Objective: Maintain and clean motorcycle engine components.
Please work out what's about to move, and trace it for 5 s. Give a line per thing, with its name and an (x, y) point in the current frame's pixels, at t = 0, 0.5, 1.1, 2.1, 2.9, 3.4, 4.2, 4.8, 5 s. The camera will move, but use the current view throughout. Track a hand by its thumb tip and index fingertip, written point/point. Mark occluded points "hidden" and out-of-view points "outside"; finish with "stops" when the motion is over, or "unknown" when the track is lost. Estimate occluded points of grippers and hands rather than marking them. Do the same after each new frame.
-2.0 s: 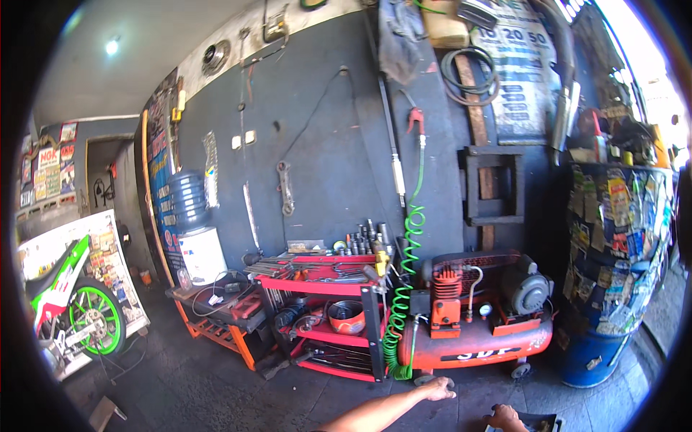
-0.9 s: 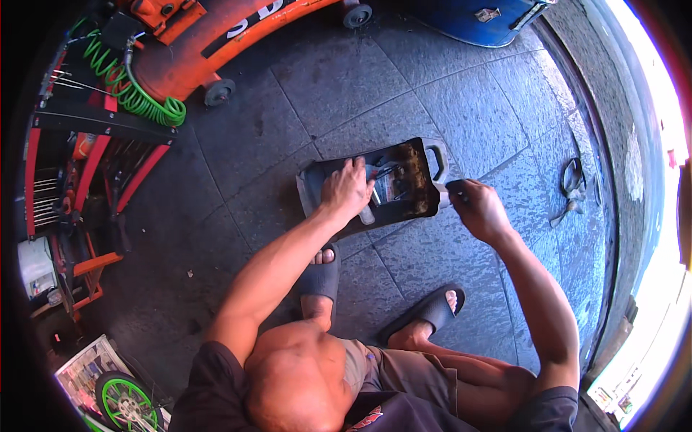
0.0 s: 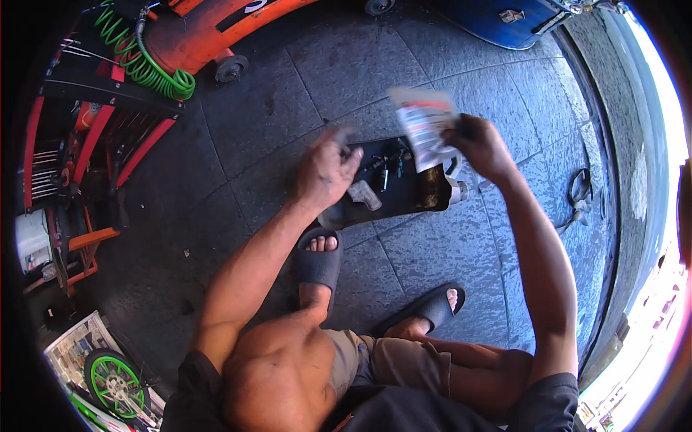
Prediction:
Yamaha plastic parts bag: (426, 127) (498, 156) (479, 162) stops
small crumpled plastic packet: (364, 194) (364, 164) (330, 170) (322, 162) (329, 178) hidden hidden hidden hidden
left hand: (356, 152)/(356, 138) (347, 177)/(351, 172) (334, 174)/(338, 168) (338, 161)/(342, 168) (311, 150)/(352, 175) (361, 184)/(350, 178) (338, 170)/(329, 165) (351, 195)/(346, 189) (351, 200)/(347, 194)
right hand: (442, 134)/(444, 131) (489, 166)/(492, 163) (400, 171)/(394, 161) (417, 165)/(415, 160) (417, 186)/(406, 176) (401, 169)/(406, 156) (411, 163)/(410, 153) (427, 168)/(417, 168) (433, 170)/(424, 170)

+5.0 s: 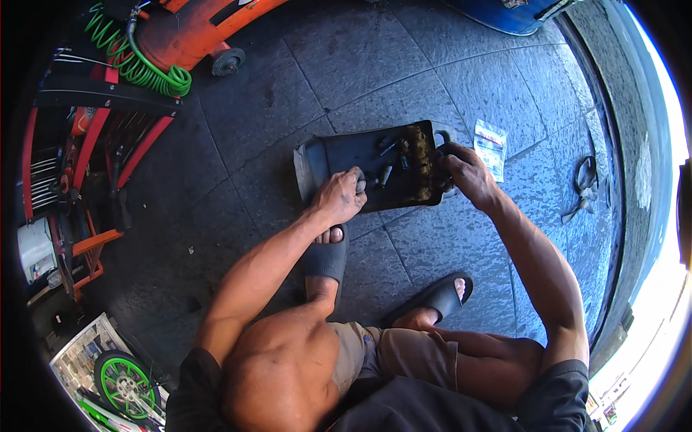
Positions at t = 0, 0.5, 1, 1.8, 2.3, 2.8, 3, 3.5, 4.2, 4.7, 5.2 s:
left hand: (360, 190)/(356, 183) (357, 192)/(354, 182) (359, 192)/(353, 186) (359, 191)/(354, 185) (360, 191)/(355, 184) (361, 191)/(355, 183) (371, 189)/(363, 177) (379, 146)/(388, 137) (374, 171)/(374, 152) (369, 168)/(369, 151) (366, 177)/(366, 160)
right hand: (444, 158)/(434, 158) (442, 161)/(435, 158) (438, 167)/(433, 163) (436, 169)/(430, 163) (435, 168)/(428, 160) (437, 161)/(427, 157) (439, 161)/(429, 158) (455, 181)/(444, 185) (429, 191)/(423, 196) (420, 199)/(421, 206) (412, 206)/(411, 206)

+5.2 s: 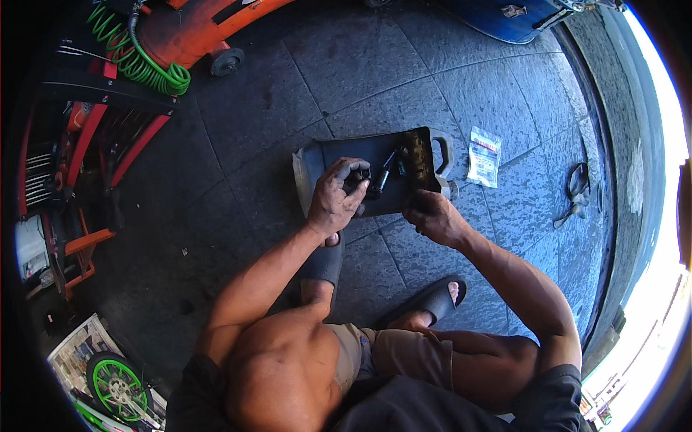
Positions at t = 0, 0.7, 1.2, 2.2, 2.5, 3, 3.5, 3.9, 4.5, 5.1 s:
black and teal fuel injector: (401, 166) (401, 166) (401, 166) (401, 166) (401, 166) (401, 166) (401, 166) hidden hidden (415, 175)
black plastic injector cap: hidden (398, 220) (448, 204) (453, 205) (446, 201) (448, 203) (447, 203) (448, 203) (445, 201) (448, 190)
spark plug: (389, 160) (389, 160) (389, 160) (409, 150) (399, 156) (402, 161) (378, 167) (398, 169) hidden hidden
left hand: (363, 181)/(365, 165) (392, 209)/(393, 206) (389, 179)/(390, 182) (397, 154)/(397, 143) (388, 165)/(390, 143) (395, 172)/(394, 149) (370, 146)/(376, 150) (397, 151)/(403, 156) (400, 167)/(409, 155) (424, 188)/(423, 163)
right hand: (409, 211)/(407, 211) (394, 222)/(400, 206) (446, 212)/(447, 200) (455, 211)/(453, 203) (448, 208)/(447, 202) (450, 208)/(448, 202) (448, 210)/(445, 204) (448, 207)/(447, 201) (445, 207)/(444, 201) (449, 201)/(450, 185)

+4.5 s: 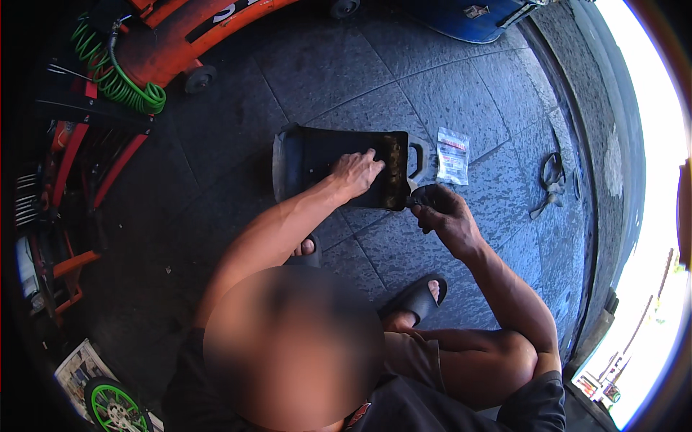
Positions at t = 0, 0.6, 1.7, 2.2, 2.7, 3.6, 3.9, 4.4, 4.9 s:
black and teal fuel injector: hidden (385, 178) (399, 190) (404, 206) (405, 207) (390, 233) (378, 239) (354, 250) (327, 259)
black plastic injector cap: (416, 201) (417, 189) (424, 197) (425, 204) (426, 204) (410, 225) (407, 230) (403, 223) (399, 217)
spark plug: hidden hidden hidden hidden (381, 232) (377, 230) (377, 230) (369, 238) (341, 239)
left hand: (373, 172)/(381, 160) (394, 189)/(392, 166) (392, 195)/(403, 170) (396, 206)/(404, 198) (397, 207)/(404, 203) (393, 214)/(405, 220) (357, 185)/(394, 208) (370, 214)/(387, 224) (337, 219)/(360, 231)
right hand: (416, 206)/(415, 201) (418, 200)/(419, 185) (430, 203)/(421, 192) (428, 212)/(426, 195) (427, 213)/(426, 198) (418, 227)/(419, 215) (419, 227)/(421, 219) (408, 222)/(403, 207) (432, 169)/(385, 194)

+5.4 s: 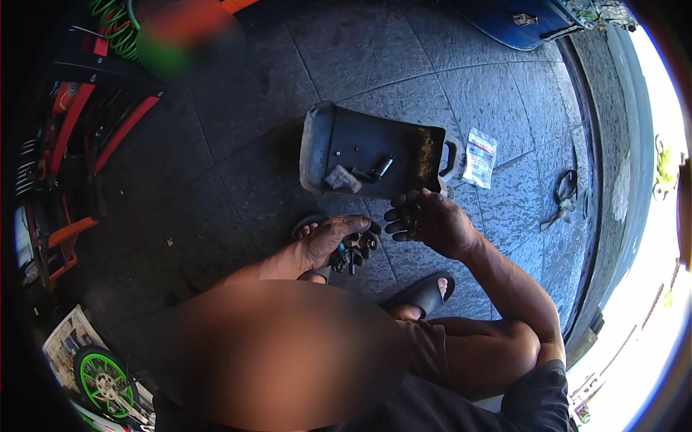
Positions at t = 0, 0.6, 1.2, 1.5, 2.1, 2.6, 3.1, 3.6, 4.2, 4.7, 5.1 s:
small crumpled plastic packet: (343, 179) (343, 179) (343, 179) (343, 179) (343, 179) (349, 165) (426, 199) (452, 244) (515, 219) (535, 191) (535, 191)
black and teal fuel injector: (339, 255) (336, 252) (322, 237) (284, 202) (265, 193) (274, 191) (281, 177) hidden hidden (290, 181) (276, 192)
spark plug: (360, 243) (360, 240) (342, 224) (301, 177) (277, 168) (286, 167) (294, 160) (309, 123) (307, 138) (304, 151) (285, 164)
left hand: (366, 221)/(377, 231) (363, 218)/(374, 228) (344, 200)/(358, 210) (287, 151)/(311, 164) (266, 142)/(288, 150) (274, 142)/(296, 151) (293, 132)/(304, 142) (319, 105)/(320, 117) (331, 123)/(332, 133) (312, 131)/(318, 141) (287, 142)/(298, 150)
right hand: (428, 187)/(397, 203) (390, 161)/(389, 154) (374, 172)/(373, 160) (379, 157)/(386, 140) (354, 151)/(356, 148) (349, 172)/(355, 166) (420, 208)/(418, 206) (441, 245)/(436, 245) (507, 229)/(499, 231) (472, 182)/(463, 176) (373, 154)/(376, 155)

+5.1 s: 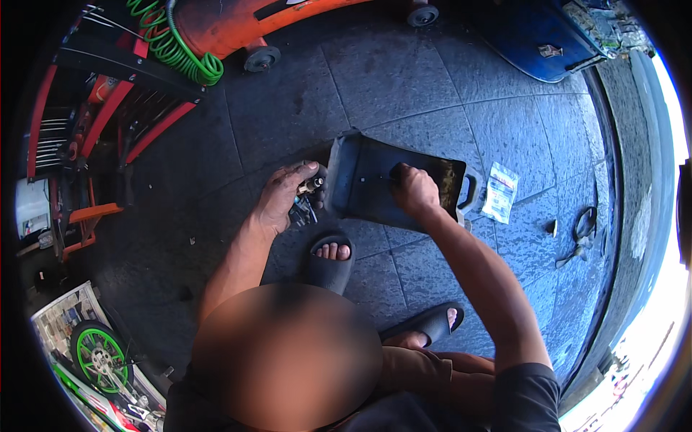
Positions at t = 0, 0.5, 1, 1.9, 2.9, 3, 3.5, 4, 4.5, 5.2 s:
black and teal fuel injector: (299, 210) (278, 212) (278, 215) hidden (330, 231) (330, 232) (333, 234) (336, 227) (350, 202) (374, 218)
spark plug: (310, 185) (286, 189) (287, 191) hidden (346, 212) (346, 211) (343, 213) (349, 205) (348, 176) hidden
small metal nut: (381, 177) hidden hidden (357, 179) (358, 192) (358, 192) (361, 193) hidden hidden hidden
left hand: (314, 164)/(323, 173) (289, 168)/(297, 176) (288, 170)/(298, 178) (349, 186)/(352, 189) (344, 193)/(358, 195) (344, 190)/(357, 196) (348, 190)/(360, 194) (347, 188)/(361, 193) (348, 177)/(353, 169) (361, 198)/(365, 193)
right hand: (397, 181)/(399, 182) (383, 181)/(389, 173) (386, 184)/(390, 174) (361, 188)/(363, 177) (387, 199)/(378, 194) (390, 197)/(379, 195) (364, 207)/(364, 193) (380, 194)/(378, 194) (409, 183)/(416, 166) (391, 236)/(403, 222)

